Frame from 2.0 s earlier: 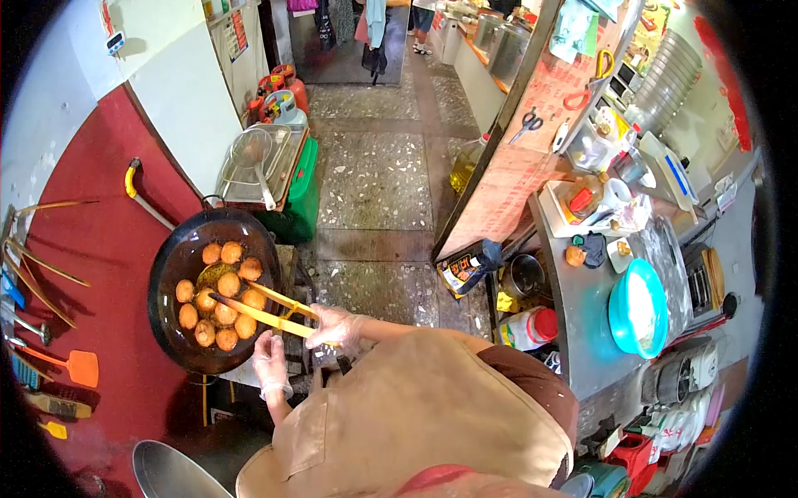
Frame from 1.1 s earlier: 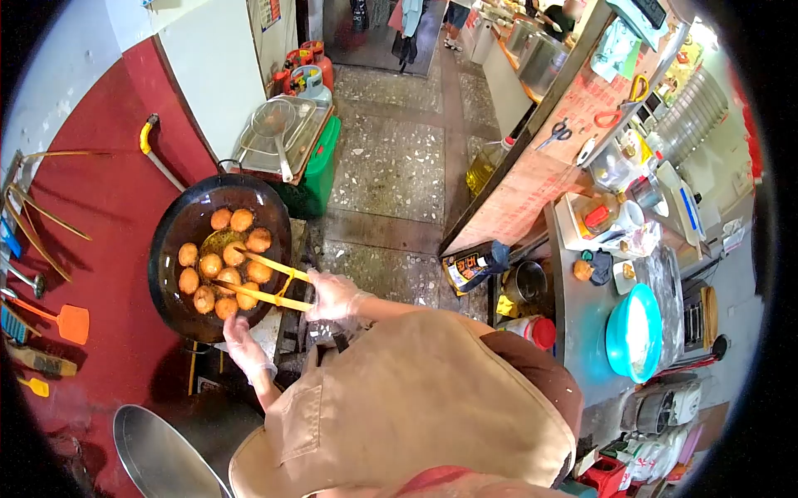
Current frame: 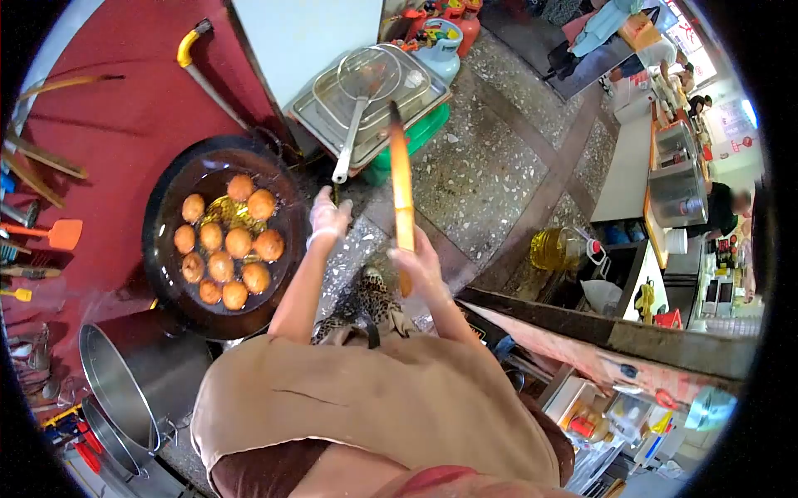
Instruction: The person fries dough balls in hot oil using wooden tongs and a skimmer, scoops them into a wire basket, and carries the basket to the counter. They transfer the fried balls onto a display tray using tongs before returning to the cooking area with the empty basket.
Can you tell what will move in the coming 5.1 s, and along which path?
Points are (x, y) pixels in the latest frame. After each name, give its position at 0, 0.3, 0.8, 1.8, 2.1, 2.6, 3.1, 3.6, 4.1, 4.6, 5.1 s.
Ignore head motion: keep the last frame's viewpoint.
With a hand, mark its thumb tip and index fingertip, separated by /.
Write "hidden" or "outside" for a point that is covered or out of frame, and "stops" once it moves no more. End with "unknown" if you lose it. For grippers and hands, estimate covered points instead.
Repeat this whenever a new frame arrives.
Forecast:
wooden tongs: (403, 199) (466, 211) (460, 215) (212, 366) (230, 333) (246, 316) (279, 321) (268, 331) (263, 331) (267, 323) (264, 329)
wire mesh skimmer: (363, 97) (365, 96) (367, 92) (160, 351) (144, 358) (149, 331) (142, 318) (148, 309) stops
left hand: (348, 203)/(325, 189) (355, 164)/(344, 175) (369, 134)/(358, 144) (208, 407)/(207, 409) (206, 411)/(204, 411) (195, 385)/(203, 388) (168, 368)/(177, 375) (168, 359)/(179, 371) stops
right hand: (391, 250)/(404, 221) (447, 252)/(454, 235) (434, 262)/(448, 239) (226, 402)/(229, 379) (244, 368)/(250, 350) (259, 352)/(264, 336) (288, 355)/(291, 345) (278, 364)/(282, 354) (273, 364)/(279, 354) (276, 356)/(279, 347) (273, 362)/(278, 353)

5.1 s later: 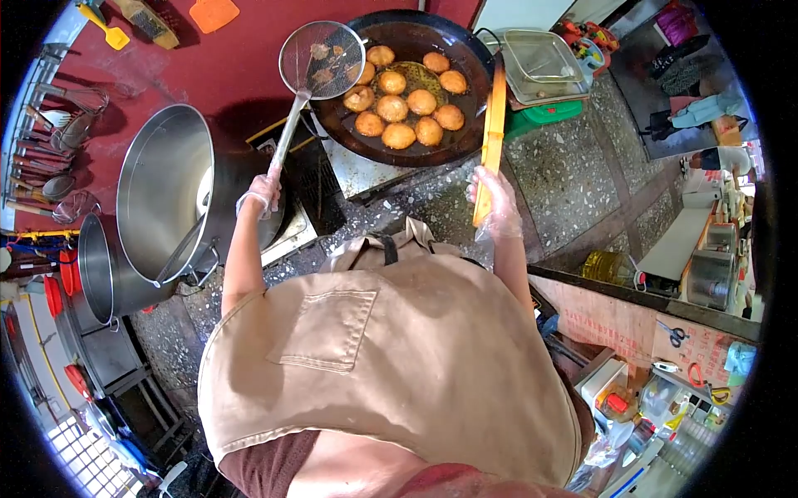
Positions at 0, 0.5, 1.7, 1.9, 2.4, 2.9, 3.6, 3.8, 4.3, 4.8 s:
wooden tongs: (494, 134) (480, 140) (404, 175) (388, 182) (376, 194) stops
left hand: (279, 163)/(276, 189) (280, 163)/(276, 189) (259, 137)/(246, 161) (260, 140)/(251, 161) (267, 141)/(257, 161) (270, 139)/(260, 158) (269, 138)/(260, 159) (273, 134)/(264, 154) (274, 133)/(265, 152) (269, 136)/(261, 157)
right hand: (480, 170)/(480, 169) (467, 176)/(469, 171) (385, 217)/(423, 203) (364, 222)/(410, 216) (356, 237)/(403, 228) (355, 241)/(405, 224) (353, 243)/(405, 224) (352, 249)/(399, 220) (350, 241)/(405, 224) (349, 240)/(405, 221)

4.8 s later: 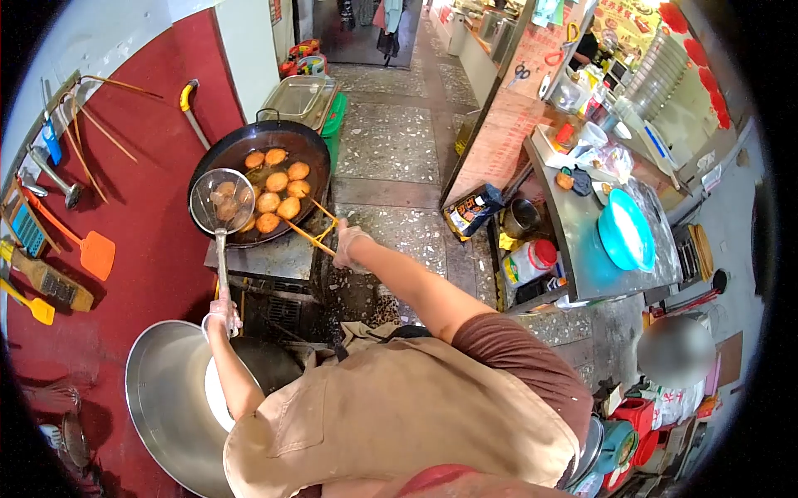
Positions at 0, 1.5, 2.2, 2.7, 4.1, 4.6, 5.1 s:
left hand: (222, 284)/(232, 306) (235, 289)/(235, 307) stops

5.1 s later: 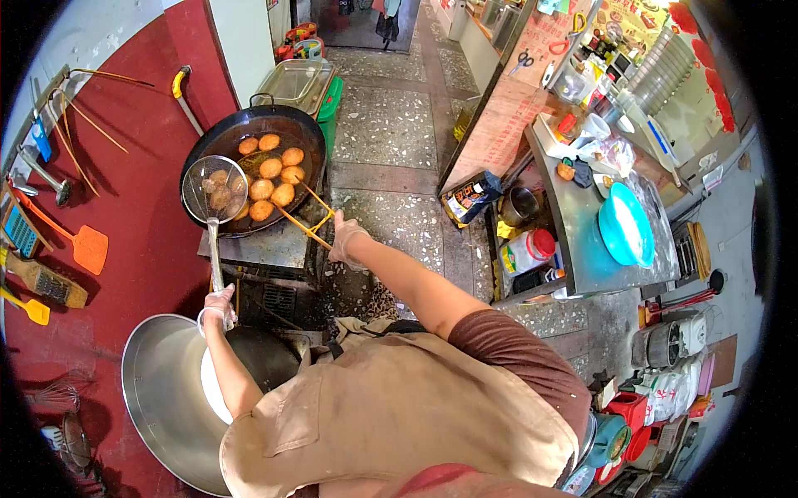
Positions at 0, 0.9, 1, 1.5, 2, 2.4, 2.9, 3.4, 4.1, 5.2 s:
wooden tongs: (312, 217) (313, 217) (312, 217) (292, 155) (268, 138) (266, 143) (266, 140) (259, 154) (281, 144) (303, 117)
wire mesh skimmer: (213, 219) (210, 222) (209, 222) (210, 218) (201, 212) (204, 208) (214, 205) (232, 202) (233, 206) (240, 209)
fried dough ball: (248, 146) (248, 146) (248, 146) (248, 146) (248, 146) (248, 146) (225, 150) (228, 175) (228, 178) (235, 181)
fried dough ball: (269, 142) (269, 142) (269, 142) (269, 142) (269, 142) (269, 142) (269, 142) (269, 142) (269, 142) (219, 197)
left hand: (232, 285)/(231, 297) (220, 280)/(229, 301) (220, 280)/(228, 302) (222, 281)/(232, 304) (224, 264)/(234, 278) (242, 260)/(253, 268) (255, 250)/(269, 260) (273, 251)/(279, 265) (279, 256)/(282, 268) (282, 257)/(285, 271)
right hand: (333, 260)/(343, 214) (338, 254)/(345, 206) (341, 252)/(347, 208) (315, 170)/(318, 140) (283, 138)/(284, 126) (284, 145)/(283, 131) (284, 132)/(284, 146) (290, 158)/(285, 139) (300, 148)/(301, 132) (329, 127)/(329, 109)

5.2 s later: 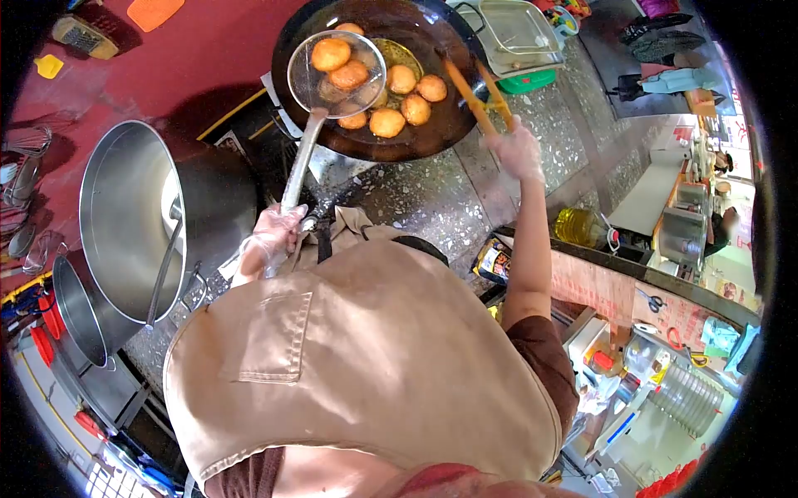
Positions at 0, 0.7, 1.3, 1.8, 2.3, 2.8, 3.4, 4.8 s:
wooden tongs: (483, 97) (451, 108) (434, 118) (475, 126) (395, 154) (384, 132) (410, 109) (381, 92)
wire mesh skimmer: (319, 112) (315, 106) (327, 114) (316, 106) (281, 44) (294, 84) (301, 101) (309, 103)
fried dough ball: (348, 75) (345, 67) (356, 80) (351, 65) (342, 53) (333, 41) (337, 60) (338, 61)
fried dough ball: (330, 54) (323, 47) (343, 56) (328, 43) (324, 31) (320, 21) (330, 36) (347, 43)
fried dough ball: (431, 88) (428, 88) (389, 75) (326, 82) (318, 69) (309, 56) (317, 74) (320, 82)
fried dough ball: hidden hidden hidden (385, 126) (385, 126) (349, 119) (360, 67) (339, 80)
left hand: (304, 205)/(295, 217) (302, 203)/(292, 214) (314, 203)/(303, 209) (300, 198)/(289, 205) (267, 143)/(269, 146) (279, 176)/(277, 181) (290, 181)/(282, 189) (303, 204)/(297, 210)
right hand: (489, 141)/(513, 123) (468, 136)/(480, 127) (451, 156)/(451, 146) (465, 172)/(502, 154) (418, 197)/(441, 154) (409, 161)/(417, 159) (430, 155)/(430, 141) (419, 134)/(430, 91)

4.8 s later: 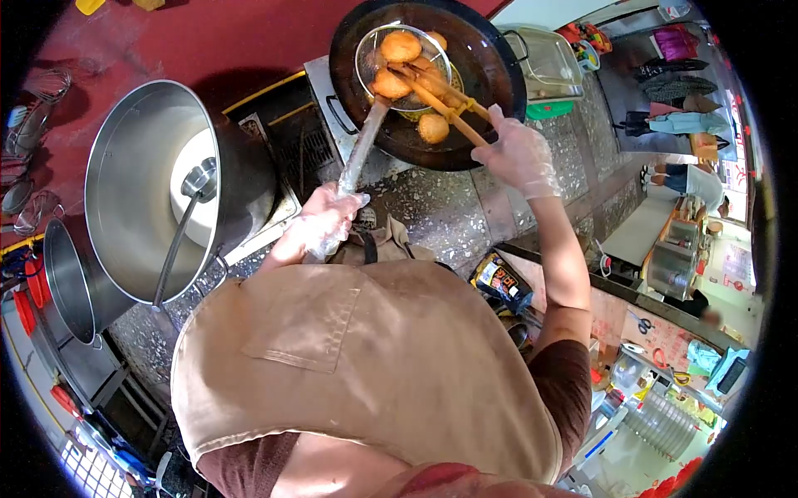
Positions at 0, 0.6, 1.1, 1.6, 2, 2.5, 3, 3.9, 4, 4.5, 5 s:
wooden tongs: (454, 106) (450, 101) (453, 100) (504, 84) (539, 150) (529, 150) (526, 161) (523, 154) (517, 170) (527, 145) (515, 164)
wire mesh skimmer: (383, 101) (381, 97) (381, 100) (374, 102) (377, 99) (392, 102) (389, 107) (425, 37) (406, 80) (426, 1) (389, 104)
fried dough ball: (420, 67) (419, 61) (415, 65) (411, 65) (416, 66) (436, 71) (433, 78) hidden hidden hidden hidden
fried dough ball: (400, 47) (397, 42) (397, 47) (390, 47) (396, 45) (419, 50) (416, 55) (440, 31) (443, 28) (432, 42) (422, 56)
fried dough ball: (391, 82) (392, 77) (391, 82) (385, 82) (388, 78) (408, 82) (404, 87) (452, 16) (425, 61) (415, 74) (406, 86)
fried dough ball: (429, 87) (426, 82) (426, 87) (421, 85) (428, 84) (449, 93) (443, 99) (503, 41) (470, 72) (459, 84) (449, 94)
left hand: (362, 198)/(353, 203) (367, 192)/(355, 198) (362, 198)/(353, 201) (354, 203)/(346, 203) (351, 196)/(340, 201) (354, 193)/(349, 195) (348, 191)/(336, 195) (345, 152)/(340, 154) (346, 169)/(342, 172) (354, 115)/(350, 115) (333, 180)/(332, 181)
right hand: (484, 151)/(498, 114) (476, 156)/(498, 115) (492, 143)/(498, 105) (523, 137)/(542, 107) (543, 195)/(566, 175) (553, 175)/(557, 165) (542, 190)/(549, 175) (512, 199)/(546, 187) (507, 210)/(537, 199) (514, 189)/(541, 186) (504, 203)/(533, 197)

